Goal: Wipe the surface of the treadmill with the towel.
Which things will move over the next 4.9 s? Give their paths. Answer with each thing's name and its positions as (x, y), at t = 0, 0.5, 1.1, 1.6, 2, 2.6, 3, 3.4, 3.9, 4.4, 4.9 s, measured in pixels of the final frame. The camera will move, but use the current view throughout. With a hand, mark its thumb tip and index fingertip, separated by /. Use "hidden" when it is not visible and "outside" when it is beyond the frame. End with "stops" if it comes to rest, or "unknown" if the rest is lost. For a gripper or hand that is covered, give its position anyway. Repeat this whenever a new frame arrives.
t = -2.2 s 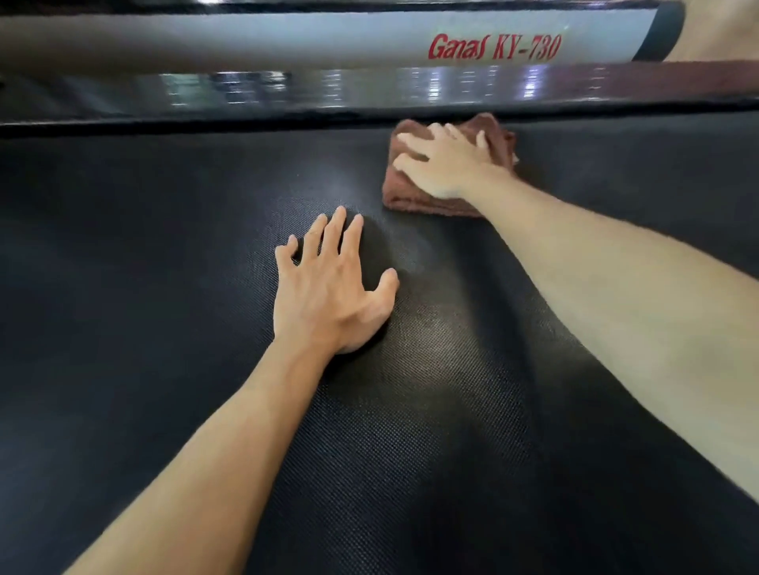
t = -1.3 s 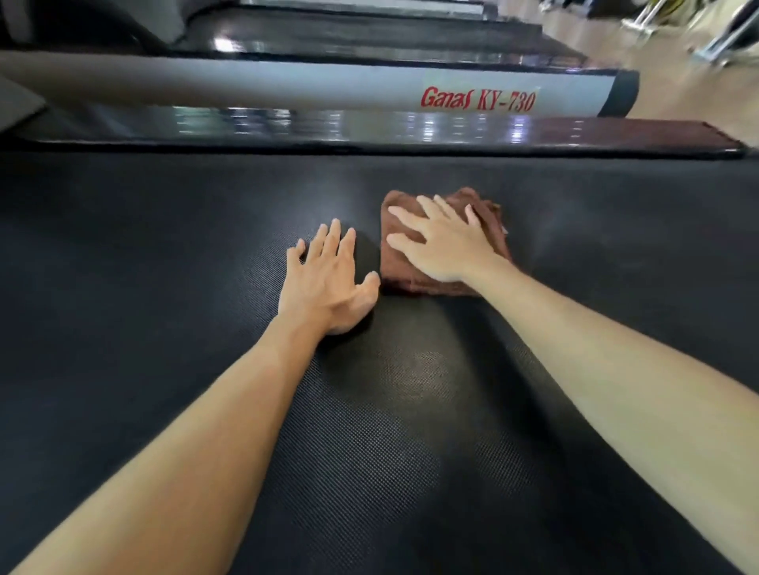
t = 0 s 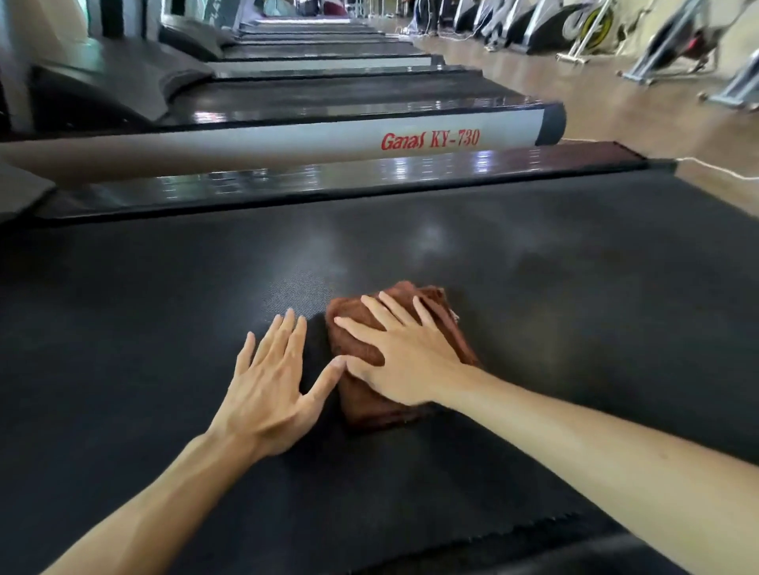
brown folded towel: (398, 356) (627, 403) (672, 366) (673, 346) (681, 339) (638, 381) (628, 336) (602, 316) (595, 319) (596, 329) (590, 308)
left hand: (335, 361)/(299, 309) (578, 358)/(524, 307) (548, 372)/(517, 319) (554, 371)/(523, 316) (555, 372)/(523, 317) (556, 374)/(525, 319) (558, 374)/(525, 315) (561, 373)/(528, 314) (555, 372)/(504, 309) (478, 319)/(432, 274) (476, 316)/(431, 272)
right hand: (345, 354)/(341, 311) (572, 379)/(564, 331) (613, 339)/(617, 303) (599, 327)/(621, 292) (608, 317)/(630, 287) (577, 361)/(578, 315) (572, 319)/(578, 283) (549, 300)/(553, 272) (549, 306)/(540, 275) (546, 318)/(538, 281) (540, 292)/(536, 262)

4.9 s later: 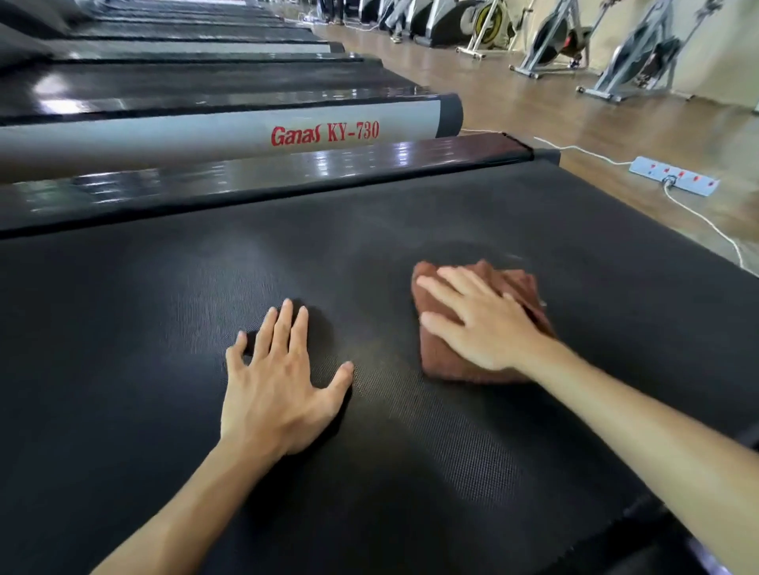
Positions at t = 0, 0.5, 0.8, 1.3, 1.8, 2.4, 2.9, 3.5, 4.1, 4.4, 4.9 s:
brown folded towel: (482, 322) (502, 302) (444, 334) (448, 349) (435, 372) (397, 376) (440, 425) (575, 311) (503, 292) (535, 271) (494, 224)
left hand: (347, 357)/(300, 300) (349, 358)/(301, 302) (338, 351)/(300, 303) (338, 351)/(301, 305) (325, 376)/(291, 308) (222, 436)/(194, 345) (234, 398)/(204, 332) (435, 318)/(388, 280) (405, 274)/(363, 245) (401, 281)/(363, 247) (402, 279)/(360, 252)
right hand: (428, 310)/(425, 273) (444, 282)/(458, 253) (388, 333)/(385, 287) (392, 351)/(383, 301) (373, 378)/(362, 321) (331, 377)/(323, 326) (377, 437)/(361, 370) (515, 293)/(527, 263) (449, 285)/(457, 253) (484, 258)/(502, 236) (451, 220)/(461, 201)

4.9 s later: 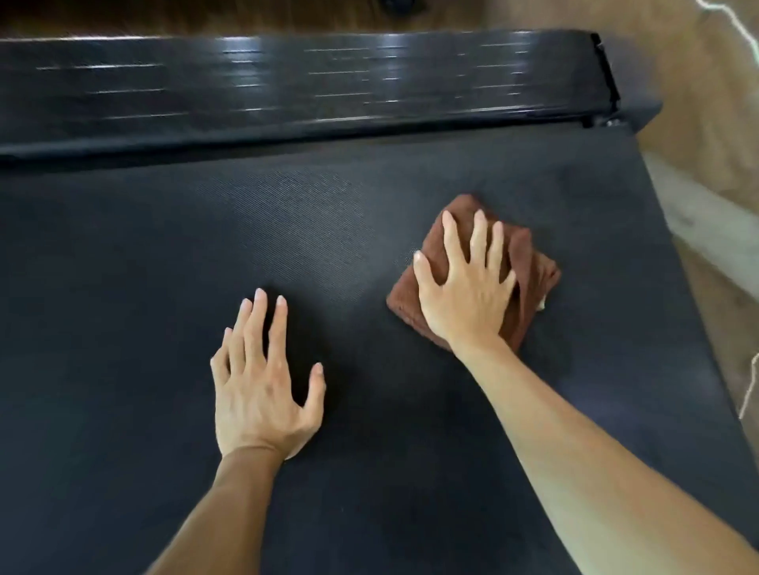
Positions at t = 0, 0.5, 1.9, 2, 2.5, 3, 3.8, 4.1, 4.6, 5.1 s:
brown folded towel: (473, 279) (441, 213) (415, 219) (347, 210) (450, 211) (466, 217) (532, 479) (560, 435) (577, 495) (550, 541)
left hand: (313, 365)/(272, 304) (313, 366)/(272, 304) (315, 365)/(269, 304) (314, 364)/(269, 305) (314, 364)/(268, 304) (314, 363)/(267, 303) (312, 368)/(274, 314) (460, 407)/(456, 345) (458, 400)/(456, 343) (455, 398)/(456, 341)
right hand: (419, 256)/(449, 216) (381, 203)/(406, 160) (359, 221)/(359, 177) (293, 224)/(282, 181) (397, 203)/(409, 163) (411, 204)/(434, 164) (478, 457)/(495, 407) (506, 420)/(524, 372) (517, 472)/(541, 423) (482, 515)/(517, 459)

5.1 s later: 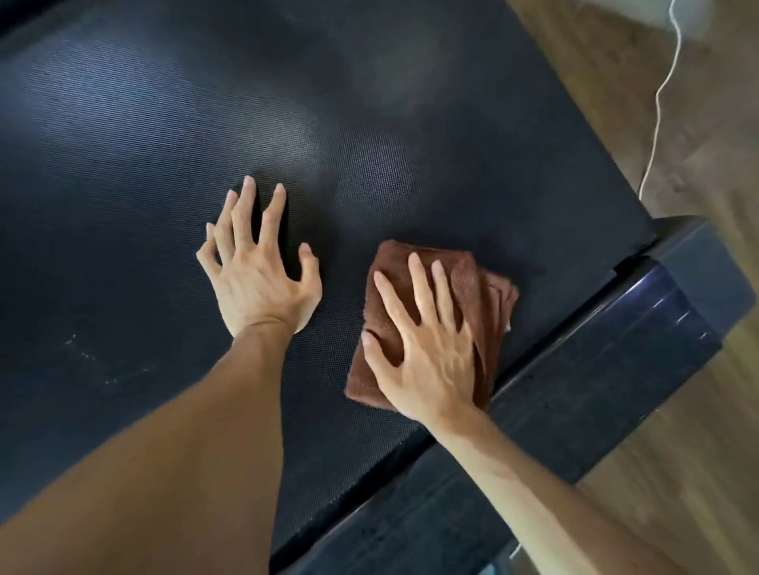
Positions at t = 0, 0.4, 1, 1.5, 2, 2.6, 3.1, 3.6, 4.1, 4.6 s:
brown folded towel: (431, 328) (444, 314) (454, 311) (470, 298) (464, 302) (512, 257) (529, 226) (533, 207) (509, 211) (478, 204)
right hand: (366, 336)/(380, 274) (379, 329)/(389, 262) (402, 346)/(391, 276) (413, 328)/(413, 258) (410, 337)/(403, 267) (447, 268)/(473, 202) (467, 220)/(504, 166) (471, 200)/(505, 147) (449, 215)/(471, 158) (421, 209)/(432, 152)

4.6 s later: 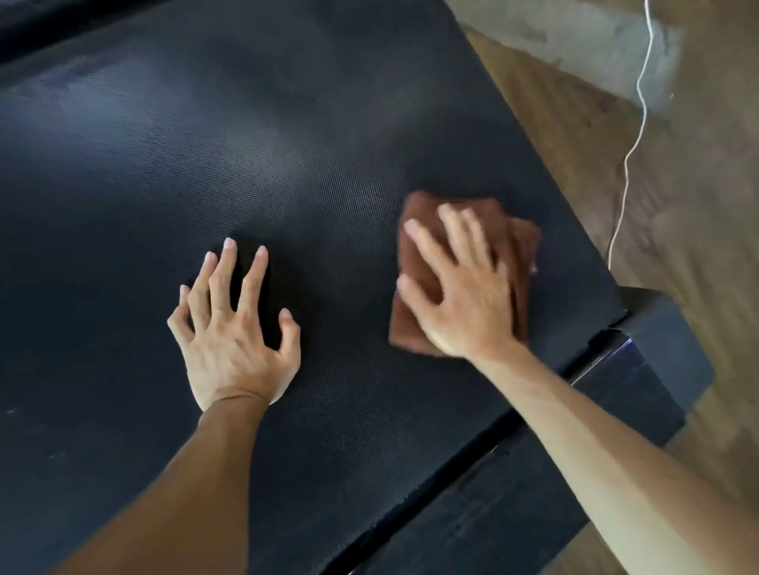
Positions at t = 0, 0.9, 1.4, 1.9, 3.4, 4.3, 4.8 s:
brown folded towel: (463, 275) (358, 148) (336, 113) (307, 103) (316, 42) (350, 146) (464, 194)
left hand: (282, 313)/(254, 253) (281, 312)/(253, 252) (281, 310)/(253, 253) (281, 312)/(254, 253) (282, 315)/(256, 255) (282, 315)/(255, 254) (288, 276)/(269, 226)
right hand: (406, 276)/(420, 220) (294, 156)/(297, 100) (275, 112)/(273, 61) (243, 107)/(237, 56) (252, 25)/outside (292, 164)/(276, 114) (416, 194)/(423, 133)

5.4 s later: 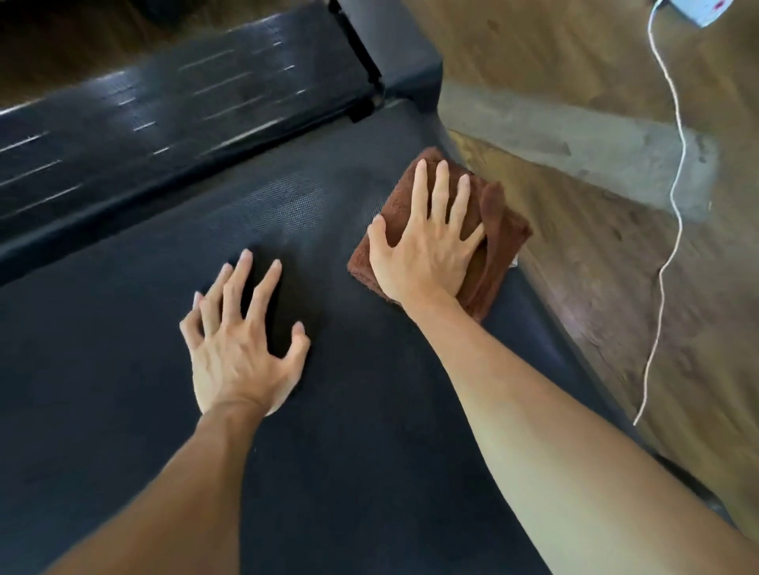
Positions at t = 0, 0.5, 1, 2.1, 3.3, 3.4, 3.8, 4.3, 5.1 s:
brown folded towel: (441, 235) (446, 251) (395, 260) (443, 217) (494, 350) (494, 350) (491, 351) (489, 346) (361, 337)
left hand: (294, 326)/(270, 268) (295, 328)/(270, 269) (295, 328)/(252, 265) (298, 325)/(256, 264) (298, 322)/(258, 267) (299, 321)/(259, 266) (300, 324)/(258, 269) (310, 359)/(252, 307) (260, 514)/(186, 435)
right hand: (380, 220)/(430, 166) (392, 244)/(418, 191) (341, 269)/(335, 215) (395, 201)/(416, 151) (434, 346)/(454, 288) (435, 343)/(455, 286) (433, 342)/(452, 286) (431, 340)/(446, 285) (288, 355)/(279, 299)

